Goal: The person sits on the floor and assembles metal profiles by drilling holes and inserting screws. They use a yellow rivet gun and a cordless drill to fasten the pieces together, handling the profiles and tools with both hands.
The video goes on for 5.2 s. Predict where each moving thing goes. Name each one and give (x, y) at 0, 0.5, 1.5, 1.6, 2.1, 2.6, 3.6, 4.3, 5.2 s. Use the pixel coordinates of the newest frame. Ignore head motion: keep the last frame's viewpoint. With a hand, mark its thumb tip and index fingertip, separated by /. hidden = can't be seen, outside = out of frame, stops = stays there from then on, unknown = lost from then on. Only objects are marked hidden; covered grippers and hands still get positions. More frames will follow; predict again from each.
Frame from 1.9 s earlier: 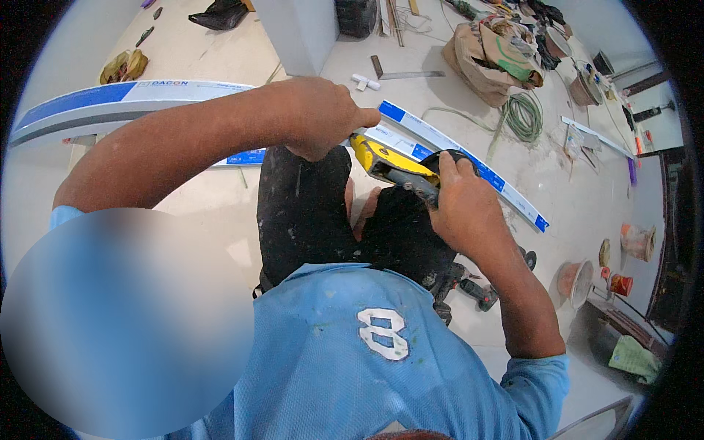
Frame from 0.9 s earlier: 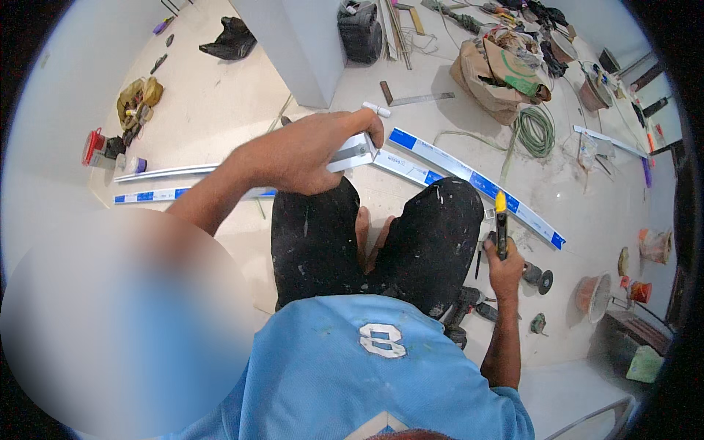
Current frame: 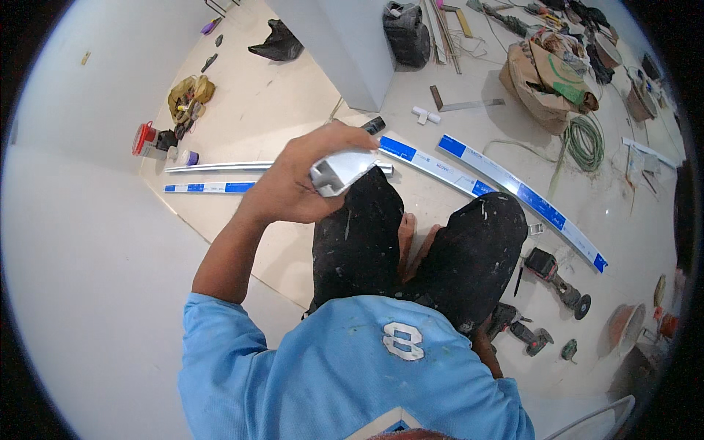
short aluminium profile with blue-white film: (341, 173) (289, 158) (377, 281) stops
yellow rivet gun: hidden hidden (539, 249) (539, 250) (558, 262) (557, 261) (545, 142) (567, 131) (564, 158)
left hand: (337, 191)/(371, 145) (281, 181)/(318, 115) (538, 268)/(544, 253) (534, 268)/(537, 259) (550, 269)/(544, 266) (559, 270)/(557, 260) (564, 142)/(555, 139) (535, 123)/(540, 151) (556, 165)/(546, 167)
right hand: (469, 296)/(473, 289) (472, 295)/(474, 286) (528, 283)/(543, 280) (535, 290)/(549, 287) (611, 222)/(607, 215) (621, 204)/(618, 223) (542, 194)/(553, 188) (575, 165)/(589, 168) (624, 114)/(627, 121)

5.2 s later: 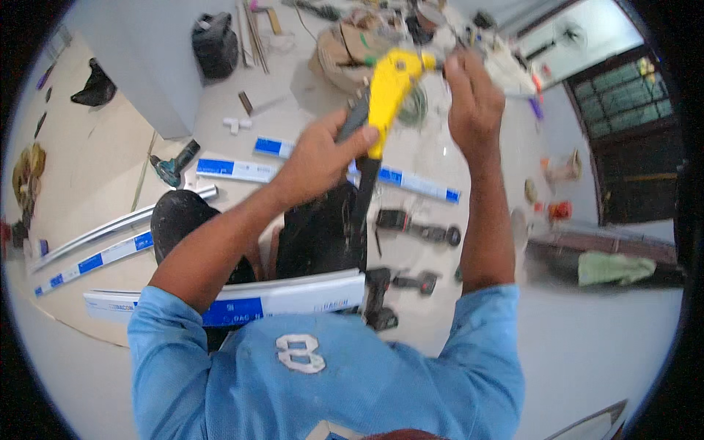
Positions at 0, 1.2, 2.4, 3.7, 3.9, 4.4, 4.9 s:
yellow rivet gun: (381, 121) (268, 114) (300, 166) (283, 123) (300, 151) (309, 166) (276, 125)
orange-handled pliers: hidden hidden (390, 115) (361, 160) (371, 140) (382, 134) (341, 183)
left hand: (373, 131)/(364, 135) (289, 152)/(267, 126) (294, 211)/(310, 174) (283, 162)/(280, 129) (306, 192)/(295, 159) (315, 206)/(310, 173) (252, 119)/(263, 98)
right hand: (444, 63)/(448, 69) (336, 260)/(335, 255) (387, 123)/(413, 71) (345, 189)/(353, 149) (356, 159)/(381, 120) (370, 138)/(393, 112) (327, 212)/(322, 197)

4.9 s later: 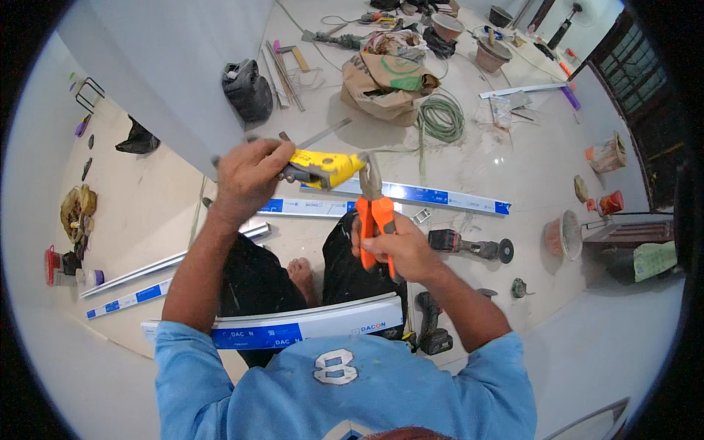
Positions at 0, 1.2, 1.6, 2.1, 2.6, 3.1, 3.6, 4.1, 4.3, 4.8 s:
yellow rivet gun: (308, 167) (336, 184) (309, 172) (334, 189) (345, 204) (307, 172) (300, 180) (339, 139) (322, 109) (268, 140)
orange-handled pliers: (375, 214) (396, 182) (385, 221) (398, 185) (403, 174) (425, 195) hidden hidden hidden hidden
left hand: (286, 164)/(291, 145) (348, 223)/(337, 195) (281, 160)/(292, 143) (343, 229)/(337, 199) (354, 242)/(349, 212) (326, 192)/(319, 179) (302, 182)/(310, 179) (308, 114)/(338, 131) (283, 98)/(318, 125) (284, 98)/(284, 100)
right hand: (364, 243)/(360, 229) (382, 191)/(392, 162) (375, 249)/(367, 232) (385, 200)/(401, 163) (389, 182)/(403, 155) (415, 213)/(418, 202) (393, 288)/(395, 286) (366, 185)/(375, 161) (366, 136)/(370, 119) (301, 89)/(321, 92)

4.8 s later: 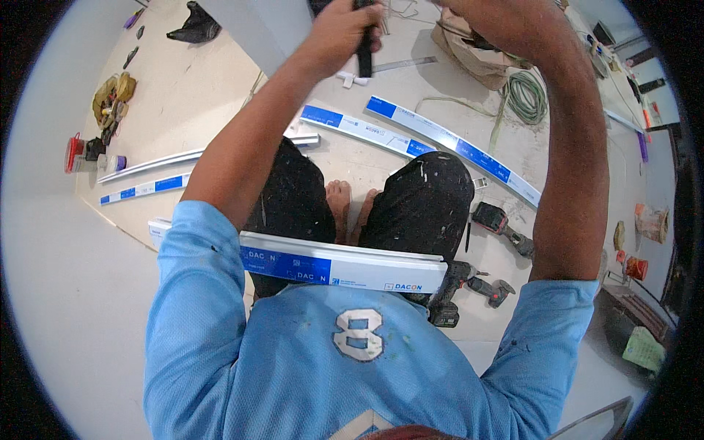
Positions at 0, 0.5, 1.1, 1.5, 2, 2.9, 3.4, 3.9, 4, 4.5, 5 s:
short aluminium profile with blue-white film: (297, 263) (297, 263) (368, 248) (293, 194) (298, 176) (282, 187) (280, 223) (287, 225) stops
yellow rivet gun: (365, 38) (537, 116) (450, 230) (413, 292) (417, 270) hidden hidden hidden hidden hidden hidden
black and silver cordless impact drill: (448, 293) (448, 293) (448, 293) (448, 293) (463, 283) (505, 275) (500, 269) (464, 241) (464, 238) (474, 232) (482, 232)
left hand: (383, 6)/(382, 8) (429, 75)/(409, 40) (388, 274)/(429, 223) (354, 136)/(373, 112) (365, 153)/(402, 92) (354, 148)/(366, 111) (342, 189)/(356, 150) (351, 196)/(364, 161) (350, 195)/(363, 161) (356, 197)/(368, 164) (357, 198)/(370, 165)
right hand: outside/(442, 10) (525, 53)/(515, 43) (450, 250)/(454, 244) (410, 252)/(412, 245) (447, 267)/(468, 276) (472, 264)/(482, 264) (449, 269)/(462, 226) (430, 283)/(443, 216) (430, 282)/(443, 215) (433, 282)/(445, 217) (437, 281)/(449, 217)

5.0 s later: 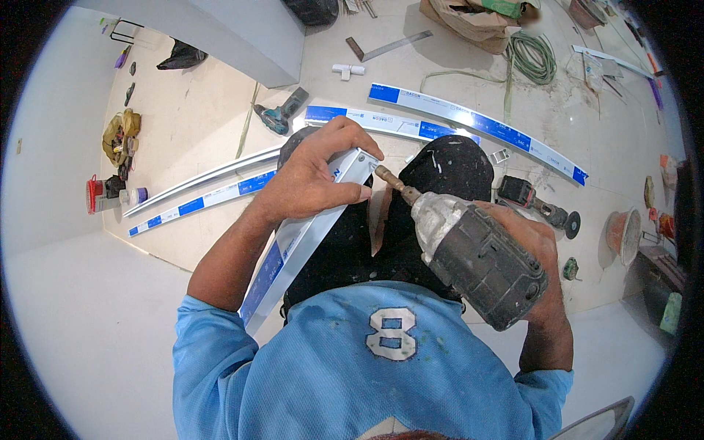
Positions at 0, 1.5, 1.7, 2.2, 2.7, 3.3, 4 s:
black and silver cordless impact drill: (477, 256) (412, 267) (408, 268) (399, 266) (412, 259) (412, 256) (403, 247)
right hand: (455, 283)/(465, 210) (429, 281)/(441, 217) (427, 282)/(440, 216) (428, 279)/(440, 215) (437, 272)/(443, 208) (443, 265)/(443, 201) (442, 257)/(444, 170)

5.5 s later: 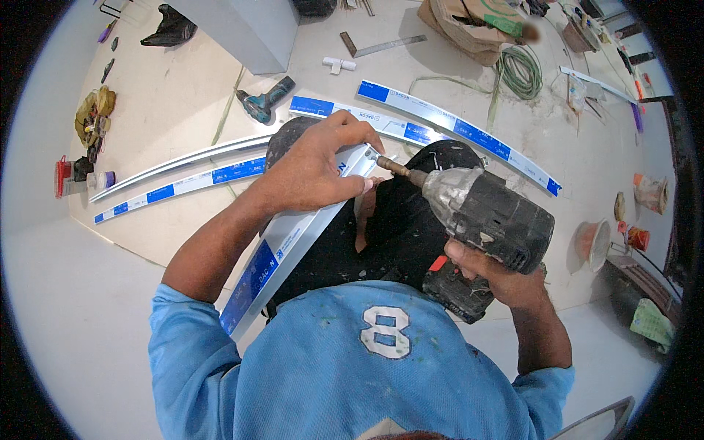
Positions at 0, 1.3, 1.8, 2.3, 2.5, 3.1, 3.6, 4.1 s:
short aluminium profile with blue-white film: (292, 233) (290, 232) (293, 230) (291, 229) (292, 227) (288, 214) (281, 221) (281, 222)
black and silver cordless impact drill: (482, 220) (482, 217) (489, 219) (488, 221) (504, 229) (484, 265) (464, 270) (467, 271)
left hand: (356, 185)/(370, 155) (359, 184)/(369, 151) (358, 182)/(367, 149) (355, 177)/(362, 145) (354, 178)/(358, 145) (322, 179)/(329, 139) (299, 181)/(306, 138) (296, 186)/(299, 140)
right hand: (445, 251)/(452, 233) (456, 242)/(457, 156) (448, 246)/(450, 224) (443, 244)/(449, 234) (458, 255)/(464, 239) (471, 270)/(501, 248) (451, 269)/(482, 261) (449, 210)/(456, 211)

